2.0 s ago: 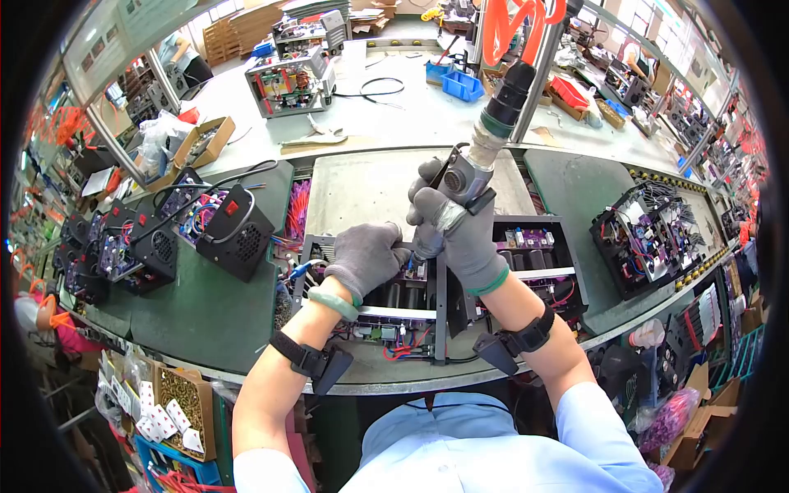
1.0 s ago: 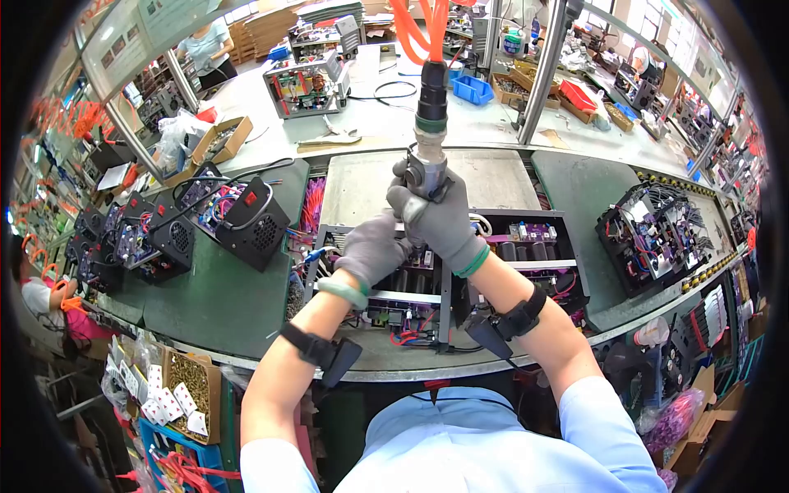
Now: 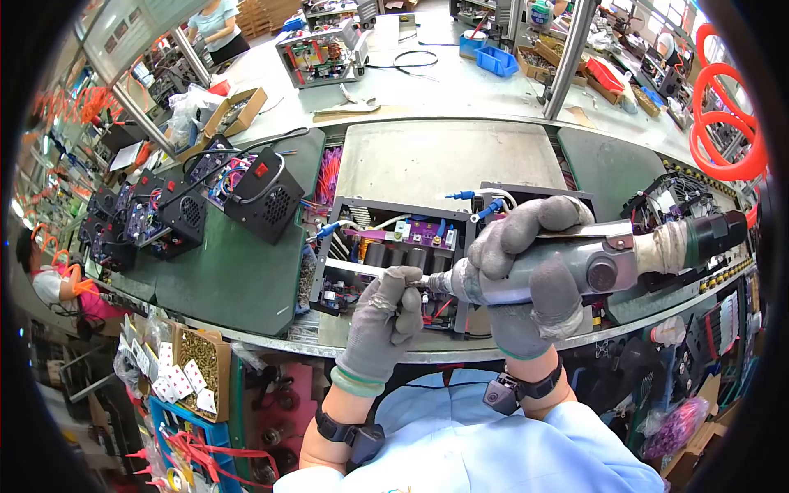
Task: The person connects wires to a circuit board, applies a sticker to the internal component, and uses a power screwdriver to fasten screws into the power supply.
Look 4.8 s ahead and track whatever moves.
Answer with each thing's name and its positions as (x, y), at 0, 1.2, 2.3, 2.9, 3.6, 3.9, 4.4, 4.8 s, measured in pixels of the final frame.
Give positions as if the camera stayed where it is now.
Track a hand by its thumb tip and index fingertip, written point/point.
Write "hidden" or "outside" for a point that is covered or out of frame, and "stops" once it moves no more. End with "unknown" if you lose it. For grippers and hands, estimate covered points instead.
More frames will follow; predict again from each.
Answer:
pneumatic screwdriver: (586, 261) (526, 135) (419, 109) (418, 132) (422, 147) (517, 98) (663, 307) (677, 298)
white wire with blue terminal: (370, 226) (388, 223) (398, 221) (399, 218) (392, 220) stops
left hand: (390, 273)/(417, 274) (396, 228)/(396, 215) (402, 221)/(381, 209) (402, 219)/(380, 211) (406, 216)/(378, 210) (312, 213)/(318, 201) (493, 268)/(516, 284) (488, 261)/(517, 278)
right hand: (555, 298)/(554, 202) (459, 144)/(469, 107) (380, 137)/(394, 132) (376, 158)/(386, 137) (378, 181)/(384, 161) (432, 128)/(422, 98) (655, 332)/(670, 249) (645, 338)/(665, 271)

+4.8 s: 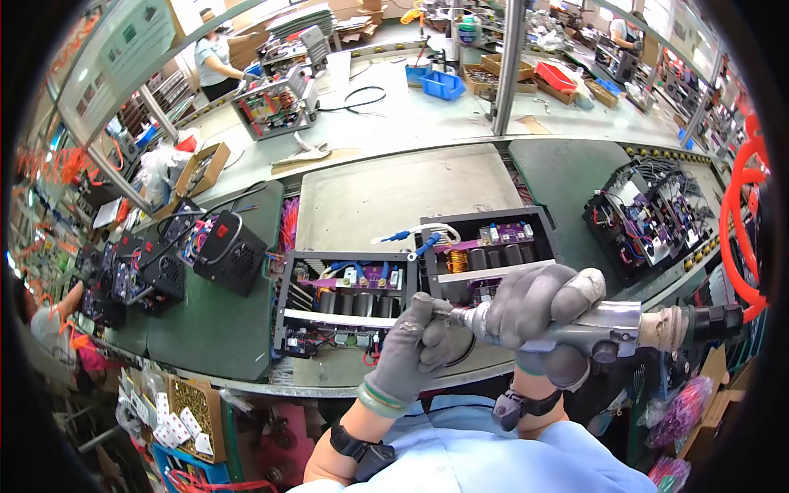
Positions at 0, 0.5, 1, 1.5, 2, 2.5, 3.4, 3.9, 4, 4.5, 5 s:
pneumatic screwdriver: (592, 328) (630, 289) (670, 247) (659, 179) (626, 184) (602, 184) (585, 136) (583, 150) (572, 146) (569, 154) (604, 143)
white wire with blue terminal: (413, 232) (413, 232) (479, 199) (527, 215) hidden hidden (521, 215) (516, 214) (513, 215) (493, 225) (493, 225)
small brass screw: (440, 313) (490, 285) (574, 235) hidden hidden hidden hidden hidden hidden hidden hidden
left hand: (417, 299)/(448, 311) (392, 254)/(387, 251) (483, 193)/(478, 187) (529, 220)/(524, 214) (514, 225)/(515, 220) (533, 232)/(534, 221) (519, 219)/(507, 209) (504, 223)/(501, 212) (503, 224)/(502, 213) (465, 166)/(466, 167) (492, 254)/(504, 270)
right hand: (556, 372)/(568, 303) (646, 292)/(644, 233) (664, 244)/(663, 205) (636, 163)/(632, 141) (572, 189)/(590, 154) (561, 187)/(575, 158) (559, 142)/(561, 137) (544, 157)/(551, 147) (537, 159)/(543, 148) (531, 168)/(537, 156) (563, 152)/(562, 133)

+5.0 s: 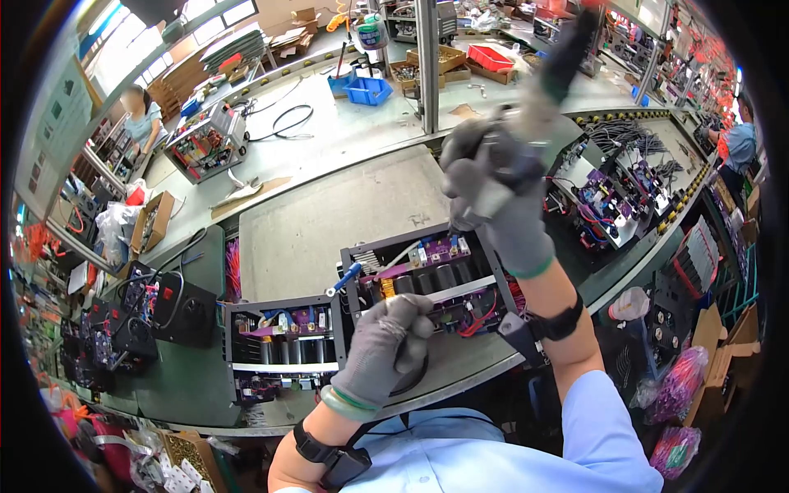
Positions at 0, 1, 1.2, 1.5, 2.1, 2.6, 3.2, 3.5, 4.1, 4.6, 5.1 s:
pneumatic screwdriver: (518, 142) (576, 319) (564, 279) (514, 255) (501, 260) (509, 267) (578, 218) (532, 208) (438, 170) (454, 141) (424, 155)
white wire with blue terminal: (349, 275) (349, 275) (349, 275) (350, 275) (353, 276) (356, 277) (414, 241) (415, 239) (416, 240) (417, 242) (419, 248)
small brass screw: hidden (420, 311) (424, 316) (444, 336) (431, 340) (438, 349) (438, 246) hidden hidden hidden hidden
left hand: (403, 293)/(423, 304) (394, 301)/(420, 302) (422, 282)/(418, 260) (402, 259)/(394, 241) (395, 250)/(392, 242) (367, 302)/(354, 260) (415, 248)/(417, 238) (412, 245)/(410, 240) (403, 255)/(412, 238) (412, 243)/(409, 230) (408, 243)/(401, 240)
right hand: (458, 167)/(458, 140) (580, 316)/(578, 263) (602, 261)/(582, 227) (538, 214)/(515, 209) (519, 218)/(498, 219) (530, 232)/(506, 226) (542, 226)/(541, 174) (455, 228)/(464, 177) (398, 199)/(400, 176) (412, 162)/(425, 152) (387, 186)/(398, 170)

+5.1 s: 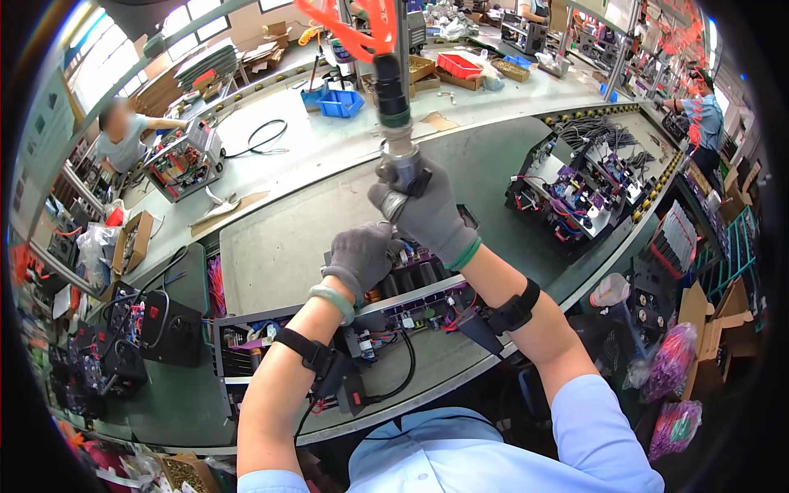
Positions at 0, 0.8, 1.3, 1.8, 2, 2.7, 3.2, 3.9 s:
pneumatic screwdriver: (401, 160) (493, 139) (598, 304) (572, 323) stops
open black power supply: (265, 357) (265, 357) (265, 357) (265, 357) (265, 357) (265, 357) (190, 392) (148, 407)
open black power supply: (407, 290) (407, 290) (407, 290) (407, 290) (407, 290) (407, 290) (288, 346) (203, 381)
gray conveyor pallet: (327, 243) (327, 243) (327, 243) (327, 243) (327, 243) (314, 273) (243, 317) (199, 332)
black power cord: hidden hidden (498, 280) (498, 280) (490, 283) (457, 291) (430, 298) (348, 333)
left hand: (389, 247)/(381, 246) (389, 250)/(388, 227) (361, 378)/(367, 349) (359, 412)/(346, 385) (275, 423)/(242, 403) (275, 409)/(239, 413) (250, 431)/(221, 432) (252, 425)/(223, 423)
right hand: (367, 192)/(377, 176) (440, 141)/(440, 122) (571, 303)/(578, 290) (550, 321)/(560, 305) (597, 334)/(622, 311) (486, 273)/(486, 265) (386, 313)/(386, 307) (306, 358)/(303, 326)

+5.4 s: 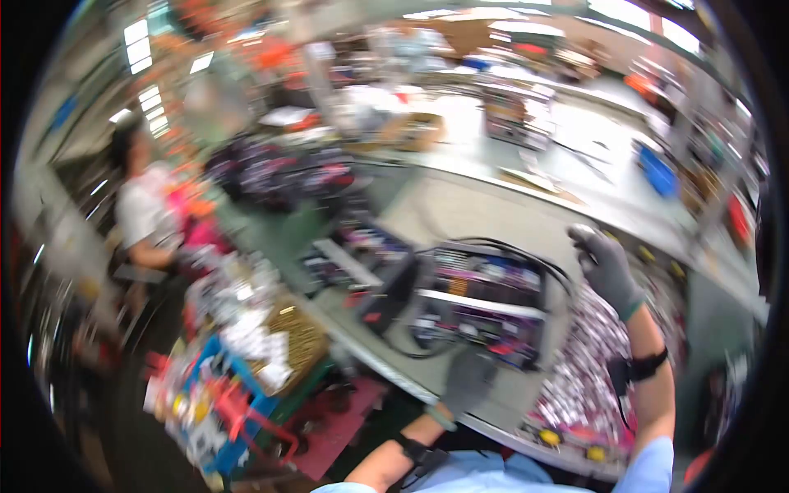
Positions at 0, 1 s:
open black power supply: (357, 265) (405, 279)
open black power supply: (481, 303) (504, 313)
gray conveyor pallet: (462, 253) (510, 272)
green conveyor pallet: (715, 351) (681, 354)
black power cord: (530, 250) (563, 276)
right hand: (584, 257)/(569, 229) (624, 375)/(644, 362)

